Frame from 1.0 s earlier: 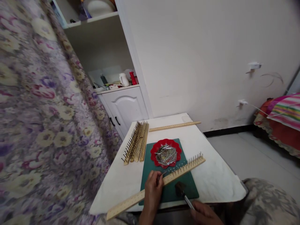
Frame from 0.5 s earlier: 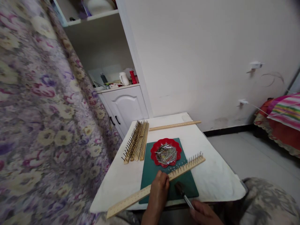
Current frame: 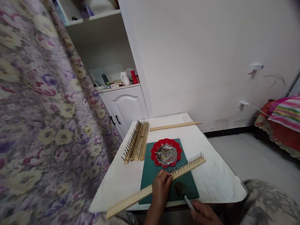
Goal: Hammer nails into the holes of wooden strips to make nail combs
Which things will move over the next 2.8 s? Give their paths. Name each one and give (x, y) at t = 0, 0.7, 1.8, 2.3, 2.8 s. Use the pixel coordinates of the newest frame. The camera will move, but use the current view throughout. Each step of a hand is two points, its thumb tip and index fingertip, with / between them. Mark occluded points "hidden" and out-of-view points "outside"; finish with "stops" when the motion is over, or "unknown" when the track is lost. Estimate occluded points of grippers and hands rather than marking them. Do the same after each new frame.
hammer with metal shaft: (186, 199) (180, 182) hidden hidden (187, 198)
left hand: (171, 177)/(171, 181) (169, 177)/(170, 182) (164, 161)/(166, 162) (164, 158)/(166, 158) (158, 167)/(160, 169)
right hand: (189, 211)/(192, 219) (179, 186)/(182, 195) unknown

